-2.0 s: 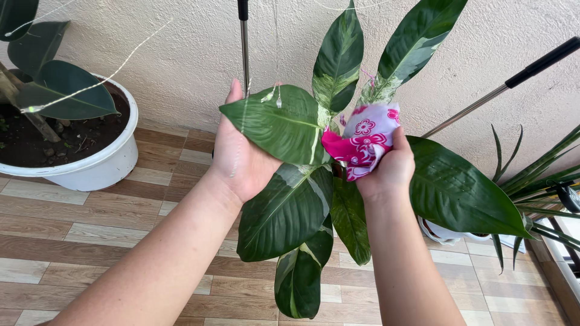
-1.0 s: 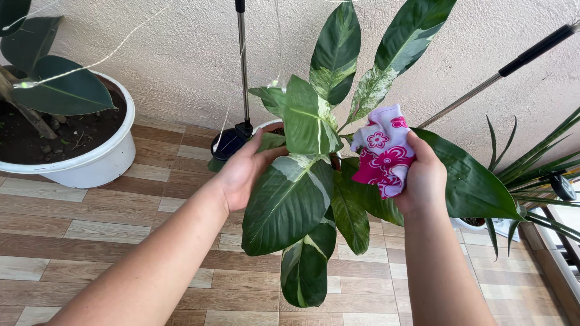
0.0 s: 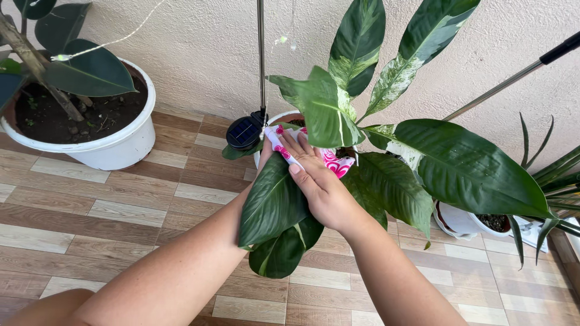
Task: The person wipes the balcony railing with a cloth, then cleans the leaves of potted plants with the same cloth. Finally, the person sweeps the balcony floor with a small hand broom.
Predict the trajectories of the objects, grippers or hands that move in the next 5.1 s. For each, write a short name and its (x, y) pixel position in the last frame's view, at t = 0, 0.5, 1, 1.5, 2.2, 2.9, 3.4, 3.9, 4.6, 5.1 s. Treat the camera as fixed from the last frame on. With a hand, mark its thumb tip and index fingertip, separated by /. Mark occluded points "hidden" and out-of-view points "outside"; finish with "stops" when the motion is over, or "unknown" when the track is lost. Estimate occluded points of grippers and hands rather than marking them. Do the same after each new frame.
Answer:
white cloth with pink flowers: (322, 158) (290, 155) (279, 165) (264, 163) (244, 169) (328, 156) (369, 182) (349, 173) (350, 166) (352, 185)
left hand: (266, 126)/(312, 131) (260, 153)/(293, 137) (245, 142)/(269, 131) (216, 123)/(267, 124) (235, 142)/(277, 137) (230, 125)/(298, 129) (298, 169)/(320, 163) (320, 169)/(347, 165) (323, 175)/(342, 170) (319, 160)/(364, 177)
right hand: (300, 171)/(290, 150) (280, 191)/(268, 161) (256, 201)/(241, 166) (243, 207)/(226, 169) (250, 210)/(228, 174) (335, 159)/(328, 147) (381, 160)/(367, 155) (340, 200)/(339, 182) (343, 180)/(340, 156) (357, 212)/(351, 174)

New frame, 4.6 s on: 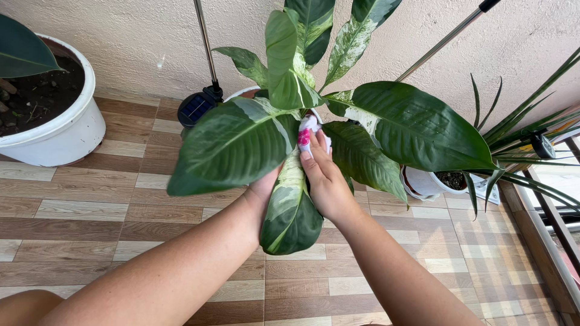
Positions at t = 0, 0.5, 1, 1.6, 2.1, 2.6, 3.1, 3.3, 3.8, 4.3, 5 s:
white cloth with pink flowers: (306, 134) (303, 151) (278, 168) (387, 198) (454, 213) (472, 220) (384, 177) (370, 182) (367, 163) (375, 152) (338, 129)
left hand: (285, 149)/(304, 142) (272, 129)/(318, 143) (233, 83)/(306, 108) (308, 195)/(337, 200) (365, 217)/(366, 218) (368, 197)/(369, 192) (347, 177)/(384, 186) (334, 172)/(376, 180) (326, 169)/(381, 184) (304, 138)/(339, 134) (298, 146)/(340, 141)
right hand: (299, 149)/(296, 125) (310, 178)/(303, 140) (264, 234)/(253, 189) (431, 193)/(412, 190) (494, 218)/(479, 203) (507, 225)/(489, 212) (380, 208)/(379, 178) (366, 217)/(359, 187) (373, 192)/(367, 165) (381, 164)/(372, 154) (324, 147)/(317, 132)

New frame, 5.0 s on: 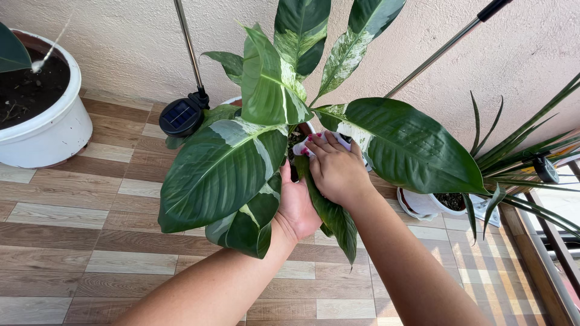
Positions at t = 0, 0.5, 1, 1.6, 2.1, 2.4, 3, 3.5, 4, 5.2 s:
white cloth with pink flowers: (326, 143) (321, 180) (374, 197) (432, 230) (518, 192) (470, 167) (422, 186) (520, 196) (401, 145) (463, 121)
left hand: (282, 160)/(328, 156) (278, 148)/(337, 148) (288, 153)/(343, 151) (342, 202)/(317, 188) (355, 146)/(417, 155) (362, 139)/(434, 141) (347, 145)/(418, 158) (323, 129)/(406, 134) (325, 131)/(406, 132) (309, 113)/(361, 112)
right hand: (310, 162)/(304, 145) (320, 222)/(305, 188) (390, 164)/(379, 172) (469, 216)/(451, 204) outside/(555, 168) (437, 177)/(440, 137) (389, 219)/(398, 169) (568, 189)/(539, 164) (400, 136)/(395, 109) (473, 103)/(461, 89)

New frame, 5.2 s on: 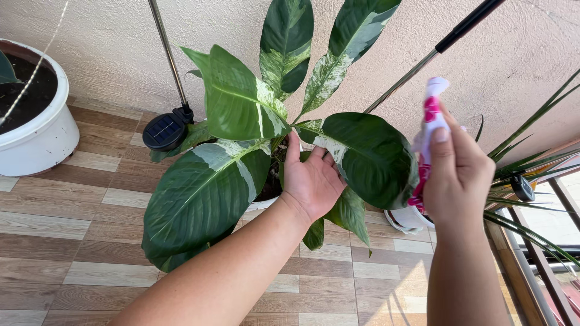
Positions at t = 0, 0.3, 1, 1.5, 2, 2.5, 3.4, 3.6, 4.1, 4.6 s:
white cloth with pink flowers: (428, 145) (350, 143) (355, 155) (392, 206) (464, 219) (401, 211) (335, 248) (285, 225) (288, 214) (283, 194)
left hand: (287, 131)/(339, 131) (275, 138)/(347, 133) (266, 139)/(334, 132) (308, 154)/(381, 165) (312, 152)/(378, 161) (314, 154)/(379, 164) (293, 205)/(305, 201) (270, 222)/(280, 218) (261, 221)/(270, 219) (270, 209)/(281, 207)
right hand: (435, 129)/(427, 114) (327, 152)/(319, 127) (319, 171)/(315, 140) (402, 196)/(399, 171) (500, 213)/(487, 178) (411, 184)/(397, 179) (344, 243)/(336, 229) (284, 254)/(286, 224) (263, 243)/(270, 201) (273, 211)/(278, 179)

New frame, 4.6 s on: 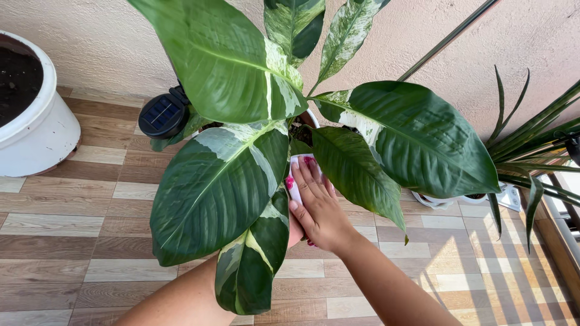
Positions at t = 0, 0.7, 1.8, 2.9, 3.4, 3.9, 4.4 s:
white cloth with pink flowers: (302, 179) (303, 161) (309, 243) (130, 244) (123, 221) (183, 198) (226, 115)
left hand: (288, 195)/(300, 192) (293, 178)/(308, 178) (300, 173)/(321, 178) (148, 229)/(145, 230) (106, 268)/(125, 230) (157, 143)/(158, 128) (161, 164)/(187, 151)
right hand: (293, 199)/(295, 162) (289, 176)/(291, 146) (315, 269)/(299, 242) outside/(206, 304) (160, 198)/(113, 195) (212, 190)/(201, 178) (214, 131)/(221, 103)

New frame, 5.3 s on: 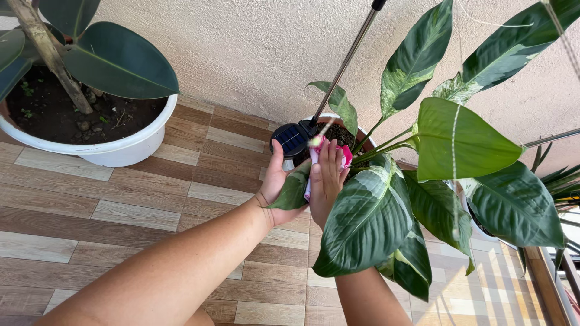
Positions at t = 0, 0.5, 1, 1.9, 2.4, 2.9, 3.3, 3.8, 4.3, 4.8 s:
white cloth with pink flowers: (326, 161) (317, 167) (317, 167) (447, 259) (435, 144) (420, 202) (495, 165) (453, 136) (425, 120) (444, 104)
left hand: (270, 143)/(325, 156) (267, 142)/(322, 155) (266, 138)/(322, 151) (385, 184)/(393, 142) (390, 105)/(430, 122) (402, 120)/(440, 136) (438, 103)/(450, 109) (448, 54)/(424, 78) (439, 82)/(434, 116) (489, 15)/(504, 64)
right hand: (313, 159)/(325, 135) (285, 179)/(311, 144) (295, 175)/(306, 146) (514, 244)/(470, 223) (437, 134)/(406, 131) (440, 176)/(426, 143) (547, 165)/(520, 144) (490, 123)/(469, 113) (428, 110)/(413, 109) (451, 87)/(448, 94)

